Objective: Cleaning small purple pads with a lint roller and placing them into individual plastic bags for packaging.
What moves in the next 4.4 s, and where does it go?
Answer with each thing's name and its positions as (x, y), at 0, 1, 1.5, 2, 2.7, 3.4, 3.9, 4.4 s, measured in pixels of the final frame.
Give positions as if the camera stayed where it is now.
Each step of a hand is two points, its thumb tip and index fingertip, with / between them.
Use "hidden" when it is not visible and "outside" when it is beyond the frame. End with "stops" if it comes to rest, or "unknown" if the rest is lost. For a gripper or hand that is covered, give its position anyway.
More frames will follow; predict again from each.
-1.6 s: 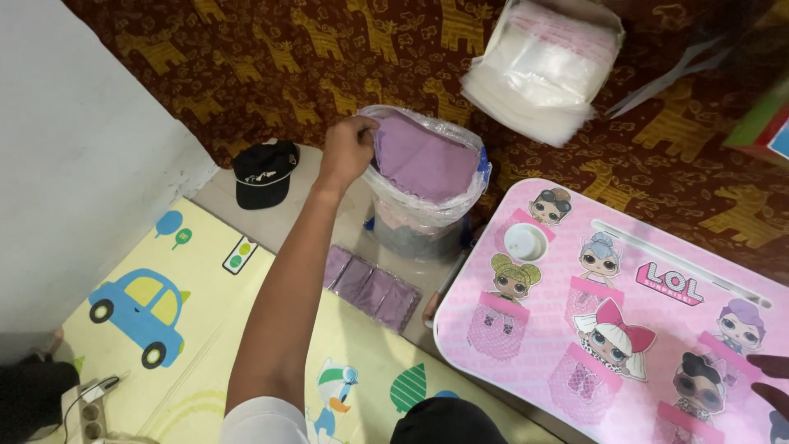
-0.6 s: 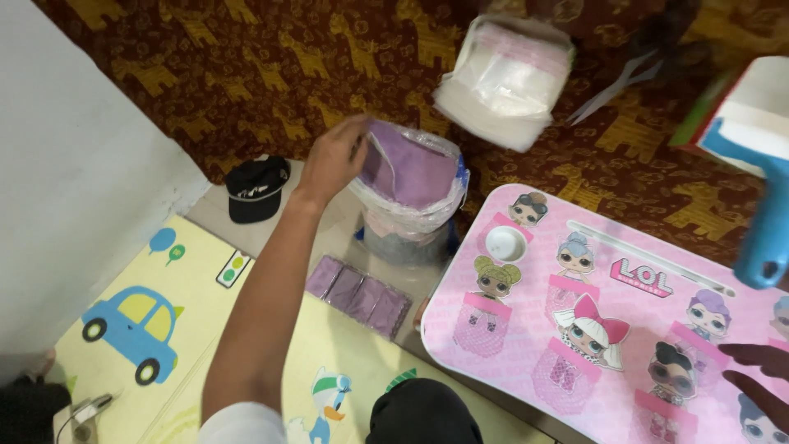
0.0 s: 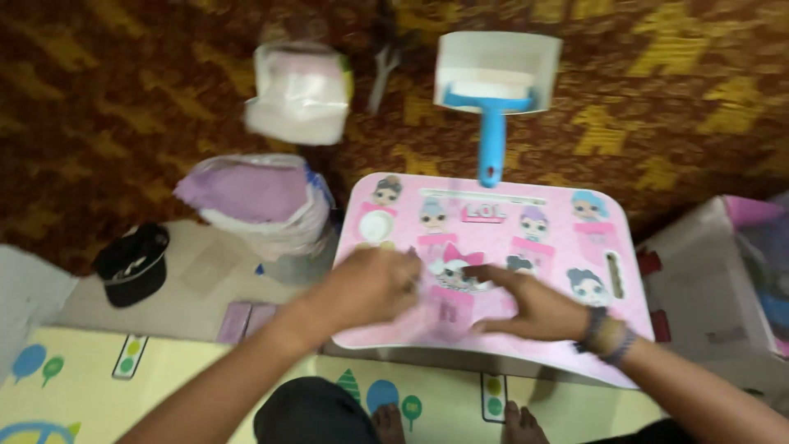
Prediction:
purple cloth pad with grey reverse side: (422, 294) (485, 296) (478, 284) (476, 265) stops
blue lint roller: (493, 121) (493, 121) (493, 121) (493, 121) (483, 111) (563, 261) (544, 263) (518, 226)
left hand: (412, 296)/(408, 284) (429, 280)/(431, 258) (430, 319)/(433, 291) (431, 314)/(430, 277) (431, 309)/(434, 270) (442, 345)/(459, 309) (443, 352)/(459, 321) (438, 344)/(453, 313)
right hand: (470, 330)/(462, 276) (536, 268)/(528, 243) (521, 300)/(519, 273) (508, 281)/(511, 254) (481, 120)/(467, 134) (571, 274)/(587, 292) (549, 272)/(553, 282) (520, 229)/(525, 242)

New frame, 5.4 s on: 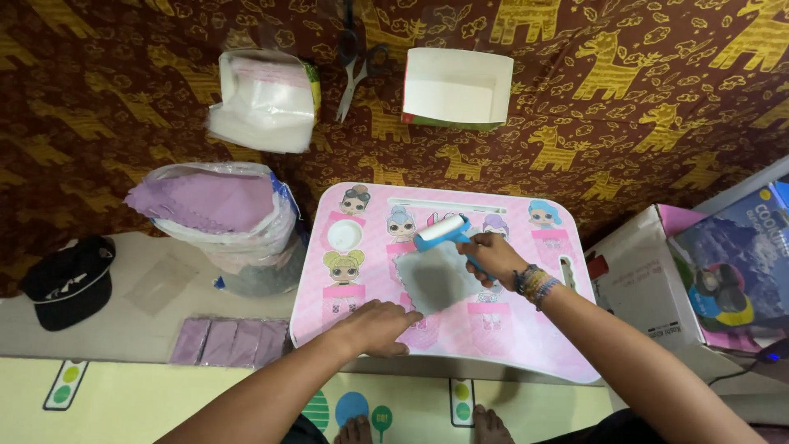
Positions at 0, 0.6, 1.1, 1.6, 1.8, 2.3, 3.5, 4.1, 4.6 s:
blue lint roller: (455, 241) (470, 293) (434, 247) (451, 302) (433, 279) (428, 259) (456, 262) (452, 247) (508, 280)
left hand: (404, 350)/(415, 318) (405, 351)/(415, 320) (400, 346)/(399, 326) (390, 342)/(368, 334) (388, 341)/(374, 335) (396, 347)/(386, 335) (404, 349)/(415, 317) stops
right hand: (458, 249)/(461, 256) (473, 303)/(477, 314) (432, 254)/(437, 264) (450, 314)/(462, 323) (431, 291)/(437, 302) (425, 268)/(433, 280) (458, 272)/(463, 281) (452, 255)/(456, 265) (513, 285)/(515, 299)

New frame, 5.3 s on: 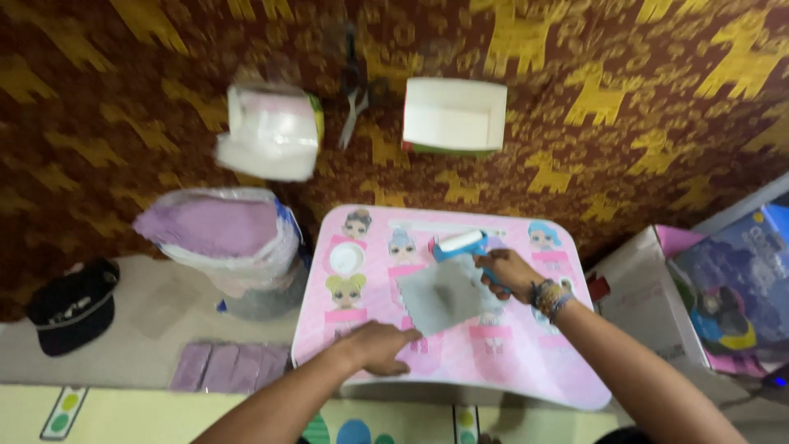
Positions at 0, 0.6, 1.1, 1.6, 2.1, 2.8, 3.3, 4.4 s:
purple cloth pad with grey reverse side: (446, 294) (446, 294) (446, 294) (446, 294) (446, 294) (446, 329) (447, 326) (430, 300)
blue lint roller: (473, 252) (541, 168) (529, 134) (452, 142) (452, 159) stops
left hand: (407, 372)/(419, 339) (408, 370)/(418, 333) (410, 371)/(419, 335) (410, 370)/(418, 336) (410, 371)/(419, 338) (421, 370)/(420, 323) (436, 381)/(434, 370) (403, 313)/(403, 305)
right hand: (475, 256)/(479, 269) (539, 196)/(533, 203) (527, 161)/(522, 165) (454, 159)/(454, 168) (493, 177)/(475, 205) (473, 345)/(459, 327) (485, 309)/(476, 304) (468, 296)/(455, 283)

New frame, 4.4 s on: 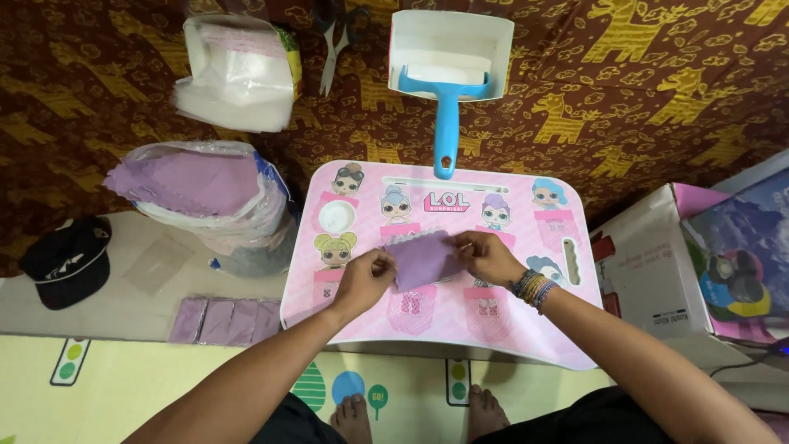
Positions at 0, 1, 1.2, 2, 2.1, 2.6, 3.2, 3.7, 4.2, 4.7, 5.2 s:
purple cloth pad with grey reverse side: (423, 260) (419, 259) (419, 259) (414, 260) (416, 259) (437, 250) (434, 256) stops
blue lint roller: (448, 105) (448, 105) (448, 105) (448, 105) (448, 105) (448, 105) (448, 105) (444, 106) (483, 107) (463, 261) (464, 256)
left hand: (395, 273)/(396, 265) (392, 275)/(395, 268) (393, 275)/(395, 268) (386, 274)/(384, 242) (388, 277)/(388, 243) (407, 303)/(413, 285) (405, 306)/(415, 280) (405, 299)/(413, 281) (412, 299)/(412, 285) (406, 312)/(412, 289) (405, 310)/(411, 288)
right hand: (463, 256)/(451, 242) (458, 260)/(444, 242) (456, 259)/(443, 243) (445, 276)/(439, 261) (442, 274)/(438, 258) (455, 260)/(453, 228) (444, 267)/(451, 231) (460, 97)/(415, 121) (479, 162)/(455, 139) (464, 281)/(453, 282) (463, 276)/(452, 275)

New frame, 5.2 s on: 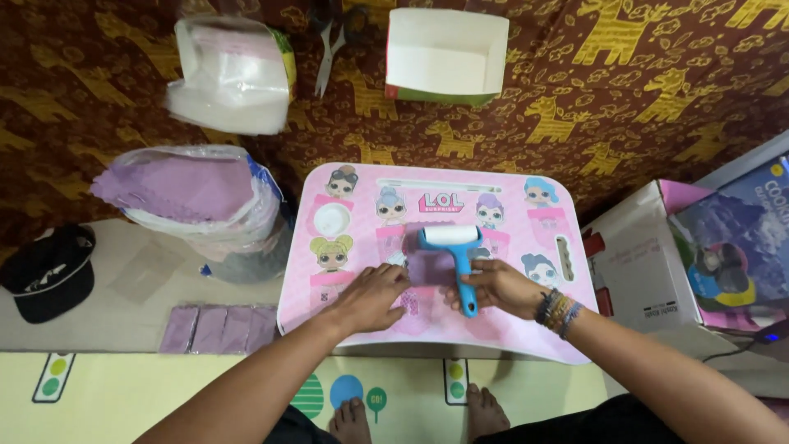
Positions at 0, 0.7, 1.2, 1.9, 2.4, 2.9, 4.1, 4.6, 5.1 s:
blue lint roller: (459, 257) (488, 276) (448, 262) (442, 234) (470, 253) (476, 268) (487, 296) (447, 284) (427, 251)
left hand: (402, 312)/(407, 289) (381, 292)/(379, 277) (371, 283)/(367, 269) (403, 315)/(410, 294) (400, 323)/(407, 304) (411, 341)/(420, 317) (397, 304)/(398, 293) (376, 279)/(375, 267) (372, 282)/(372, 269)
right hand: (459, 276)/(449, 276) (513, 286)/(497, 286) (465, 268)/(458, 275) (453, 243)/(445, 248) (487, 259)/(480, 259) (476, 275)/(471, 283) (494, 307)/(493, 317) (447, 296)/(449, 304) (423, 263)/(425, 271)

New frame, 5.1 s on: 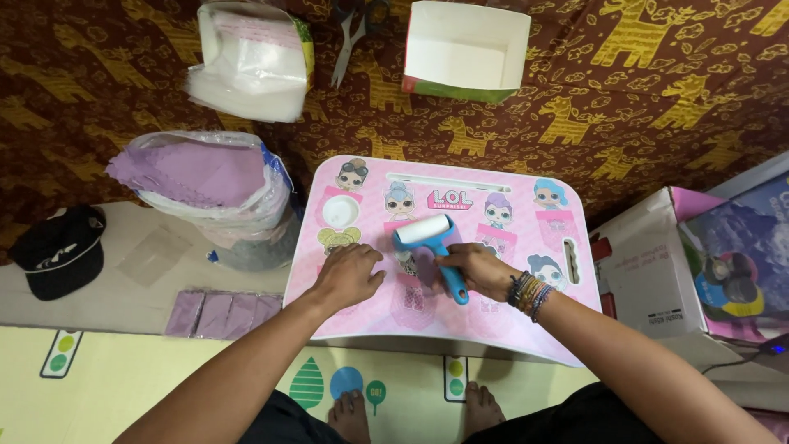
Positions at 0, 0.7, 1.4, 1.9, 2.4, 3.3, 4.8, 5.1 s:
purple cloth pad with grey reverse side: (432, 263) (432, 263) (432, 263) (432, 263) (432, 263) (415, 261) (435, 297) (438, 293)
blue lint roller: (435, 247) (491, 290) (461, 236) (537, 188) (475, 82) (467, 104) stops
left hand: (380, 274)/(379, 261) (410, 299)/(416, 289) (416, 333)/(422, 318) (426, 333)/(427, 319) (420, 306)/(420, 293) (391, 296)/(389, 255) (419, 322)/(412, 313) (418, 307)/(406, 301)
right hand: (432, 258)/(433, 265) (499, 303)/(493, 312) (465, 243)/(467, 252) (531, 186)/(519, 180) (464, 109)/(461, 112) (451, 283)/(442, 257) (450, 314)/(451, 297) (457, 309)/(458, 282)

